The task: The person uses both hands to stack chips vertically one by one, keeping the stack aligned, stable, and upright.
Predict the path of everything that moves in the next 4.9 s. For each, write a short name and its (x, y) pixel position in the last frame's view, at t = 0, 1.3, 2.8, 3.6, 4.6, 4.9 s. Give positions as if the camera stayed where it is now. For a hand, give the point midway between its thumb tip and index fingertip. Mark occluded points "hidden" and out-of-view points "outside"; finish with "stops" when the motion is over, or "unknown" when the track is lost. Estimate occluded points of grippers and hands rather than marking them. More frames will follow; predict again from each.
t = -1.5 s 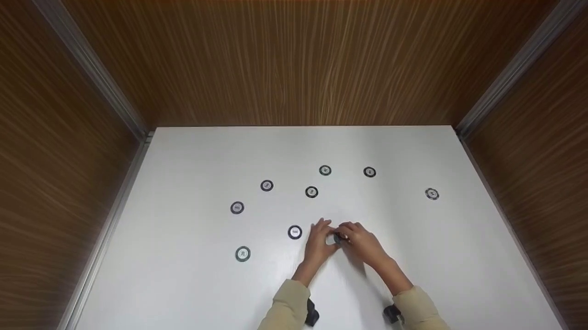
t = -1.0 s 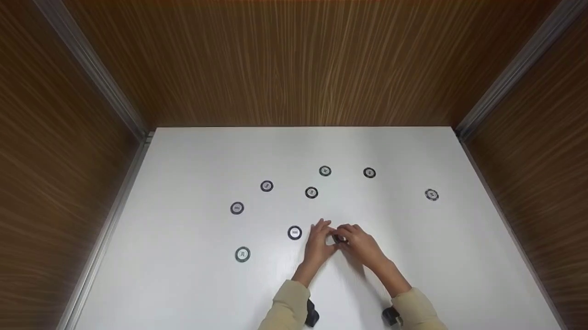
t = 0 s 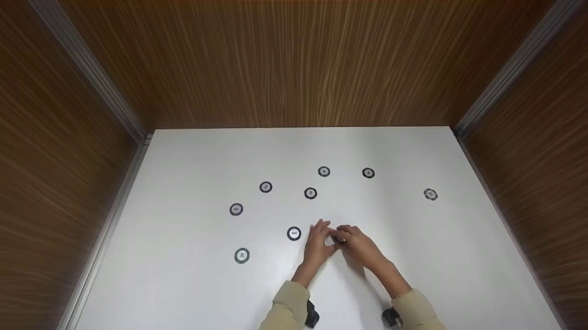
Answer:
grey striped poker chip: (430, 194) (430, 194) (430, 194) (426, 196) (420, 202) (417, 204)
right hand: (341, 236) (342, 234) (412, 194) (421, 196) (422, 201) (420, 201)

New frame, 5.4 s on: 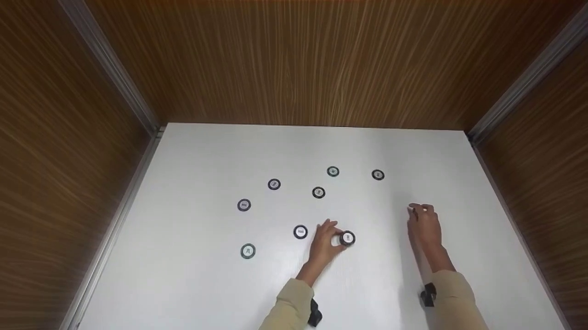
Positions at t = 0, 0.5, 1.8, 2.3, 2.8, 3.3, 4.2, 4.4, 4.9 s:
grey striped poker chip: (416, 211) hidden (378, 224) (366, 228) (351, 232) (348, 233) stops
right hand: (415, 207) (405, 214) (377, 224) (363, 227) (351, 234) (346, 236) stops

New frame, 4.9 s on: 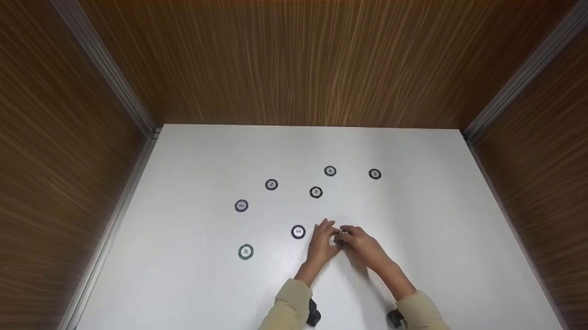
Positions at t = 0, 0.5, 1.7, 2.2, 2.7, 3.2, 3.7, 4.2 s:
black poker chip: (375, 173) (375, 173) (375, 173) (375, 173) (376, 175) (376, 182) (376, 185) (375, 187)
right hand: (344, 239) (345, 239) (374, 192) (375, 184) stops

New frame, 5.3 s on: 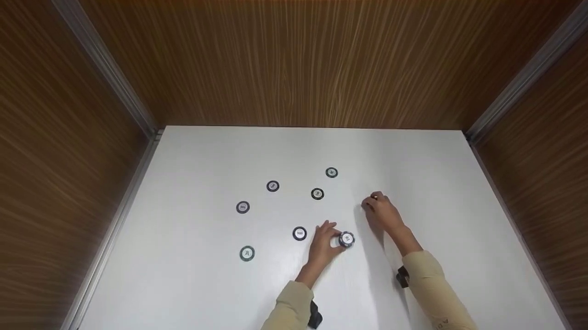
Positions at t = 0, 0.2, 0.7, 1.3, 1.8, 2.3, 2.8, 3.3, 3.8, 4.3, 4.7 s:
black poker chip: (373, 198) (372, 202) (362, 217) (349, 231) (346, 235) stops
left hand: (347, 239) (347, 239) (347, 239) (348, 239) (348, 238) (347, 239) (347, 240) (347, 238) (334, 232) (310, 226) (310, 231)
right hand: (369, 202) (367, 208) (359, 223) (348, 237) (346, 239) (345, 240) (352, 236) stops

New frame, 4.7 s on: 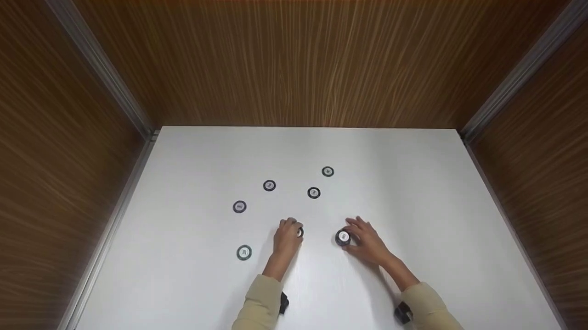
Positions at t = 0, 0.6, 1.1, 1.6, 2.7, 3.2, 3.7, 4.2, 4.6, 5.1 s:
stack of poker chips: (343, 238) (343, 238) (343, 238) (343, 238) (327, 229) (324, 228) (325, 228) hidden hidden hidden
black poker chip: (344, 237) (344, 237) (344, 237) (344, 236) (327, 226) (324, 226) (325, 225) hidden hidden hidden
dark purple poker chip: (299, 232) (302, 232) (302, 231) (302, 231) (302, 231) (303, 230) (317, 222) (327, 222) stops
left hand: (307, 230) (309, 233) (308, 235) (308, 235) (308, 234) (309, 232) (324, 222) (336, 222) stops

